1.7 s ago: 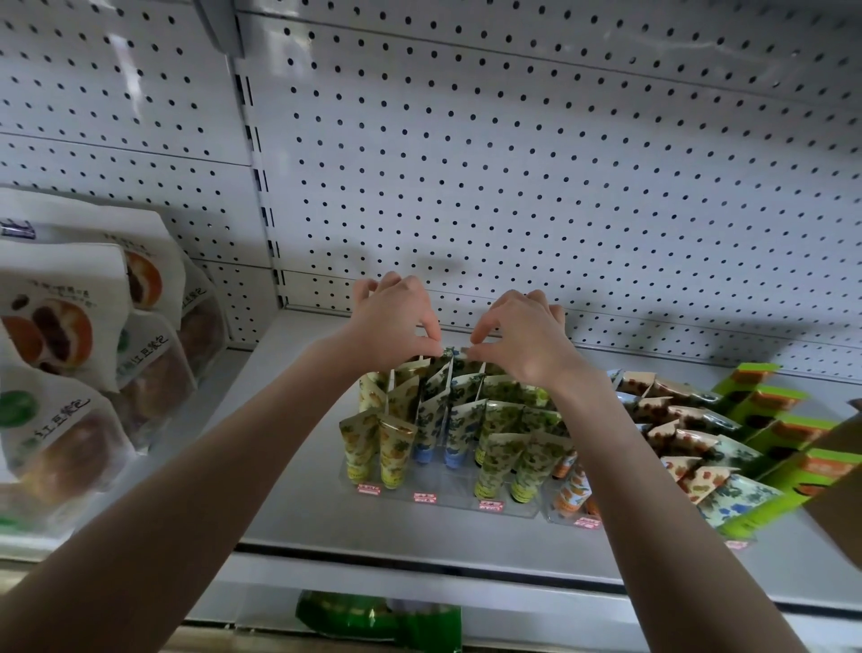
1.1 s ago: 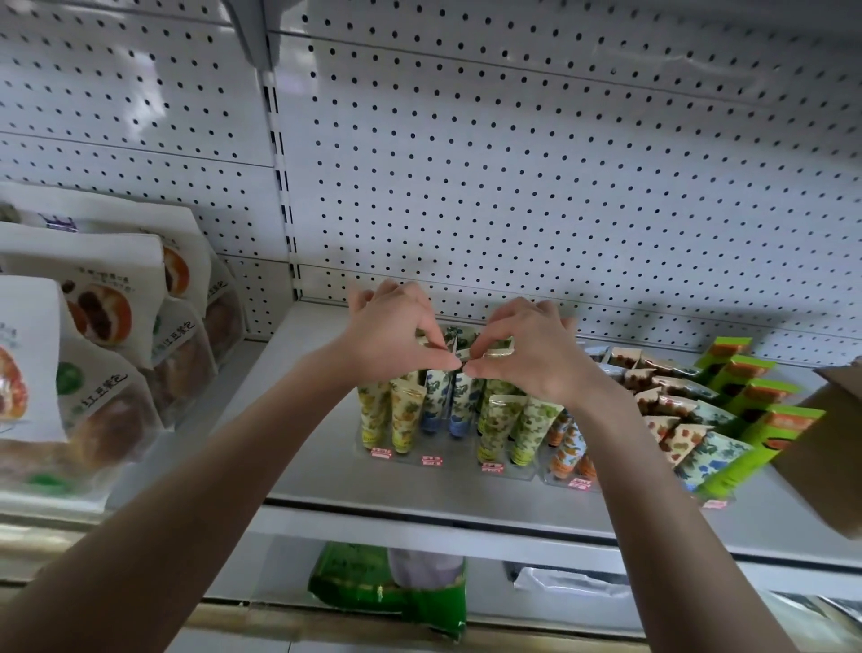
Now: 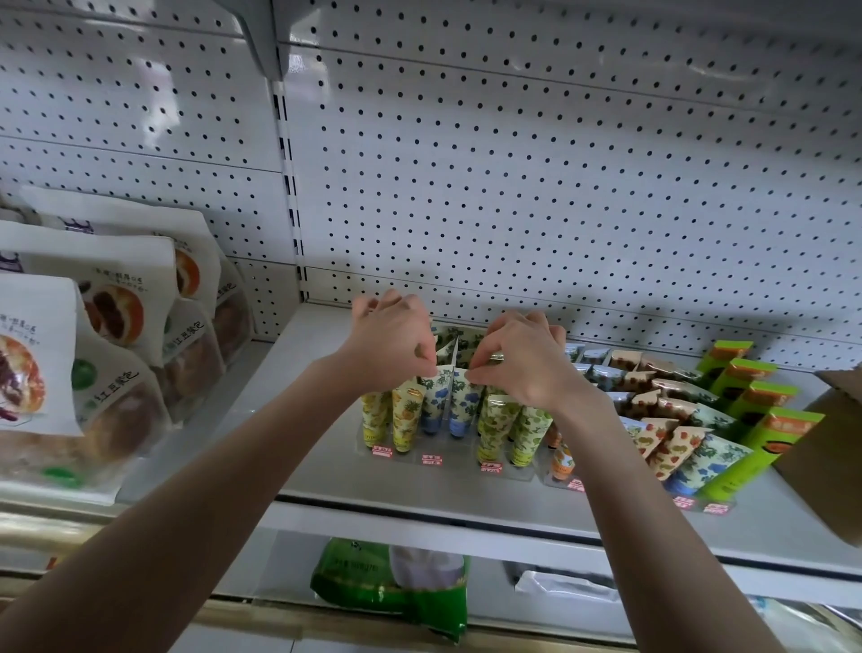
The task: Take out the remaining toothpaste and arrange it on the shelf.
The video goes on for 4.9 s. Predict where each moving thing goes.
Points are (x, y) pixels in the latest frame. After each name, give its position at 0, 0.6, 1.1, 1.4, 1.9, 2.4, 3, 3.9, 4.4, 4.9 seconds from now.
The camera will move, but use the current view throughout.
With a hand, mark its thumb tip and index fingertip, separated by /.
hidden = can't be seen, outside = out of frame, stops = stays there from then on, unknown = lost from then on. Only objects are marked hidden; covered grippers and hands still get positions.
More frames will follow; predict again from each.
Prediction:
left hand: (442, 358)/(435, 360) (443, 357)/(435, 360) (449, 346)/(443, 348) (453, 340)/(449, 335) (450, 336)/(444, 339) (450, 336)/(443, 339) (452, 336)/(442, 340) (417, 347)/(408, 344) (374, 382)/(369, 374) (365, 373)/(366, 369)
right hand: (461, 367)/(467, 367) (460, 367)/(465, 369) (474, 341)/(475, 344) (468, 342)/(469, 337) (465, 342)/(469, 344) (467, 340)/(470, 342) (467, 339)/(470, 340) (427, 355)/(434, 356) (403, 386)/(410, 383) (411, 383)/(412, 385)

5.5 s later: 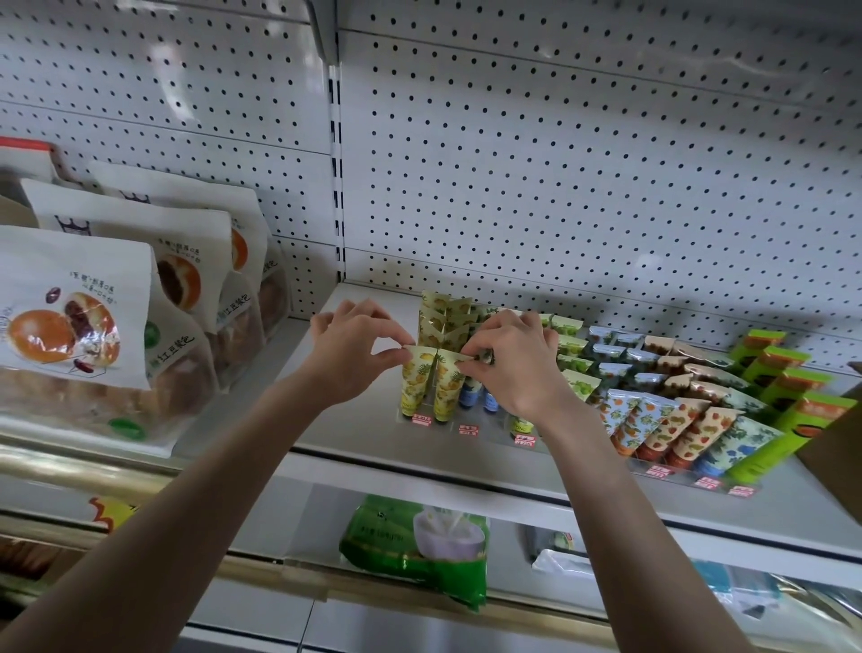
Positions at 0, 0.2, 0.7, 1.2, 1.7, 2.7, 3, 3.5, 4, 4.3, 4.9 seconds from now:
left hand: (413, 343)/(415, 336) (415, 344)/(418, 335) (414, 313)/(418, 312) (429, 317)/(431, 306) (432, 322)/(425, 319) (430, 325)/(424, 324) (429, 324)/(425, 322) (428, 302)/(429, 289) (431, 306)/(426, 307) stops
right hand: (455, 354)/(456, 353) (457, 352)/(459, 352) (471, 324)/(469, 325) (457, 319)/(457, 310) (454, 322)/(458, 325) (460, 321)/(457, 327) (458, 319)/(455, 325) (460, 307)/(462, 303) (457, 304)/(457, 311) (458, 305)/(455, 309) (463, 294)/(461, 297)

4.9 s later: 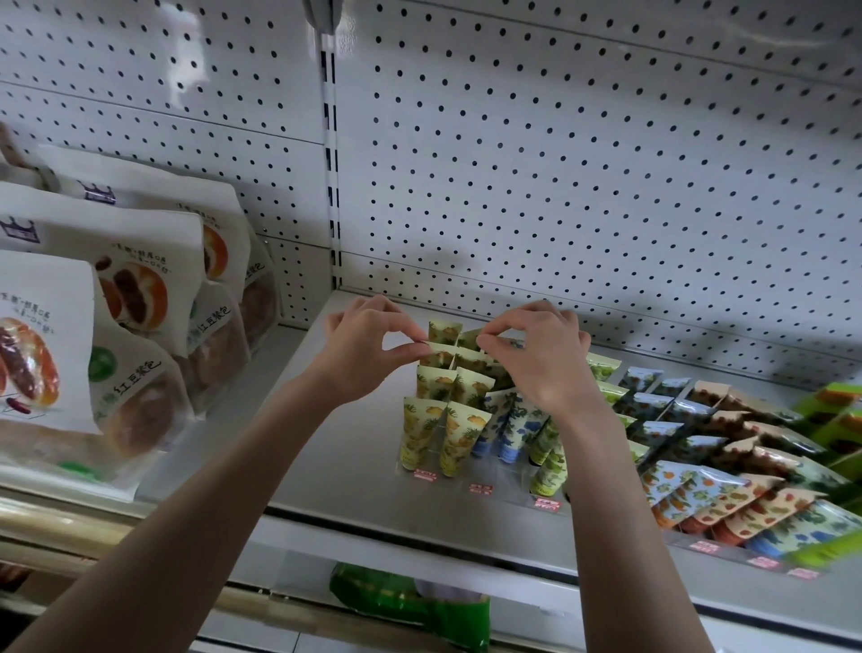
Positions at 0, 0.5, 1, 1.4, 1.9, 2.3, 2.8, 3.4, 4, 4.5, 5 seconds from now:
left hand: (433, 342)/(431, 337) (439, 312)/(439, 294) (443, 317)/(439, 312) (440, 319)/(438, 314) (438, 317)/(438, 304) (445, 310)/(447, 307) (538, 377)/(524, 369) (522, 389)/(520, 387) (515, 387)/(513, 388) stops
right hand: (480, 329)/(477, 332) (470, 322)/(472, 311) (471, 324)/(474, 326) (470, 323)/(474, 325) (475, 318)/(477, 318) (514, 316)/(513, 318) (533, 381)/(544, 376) (532, 395)/(534, 396) stops

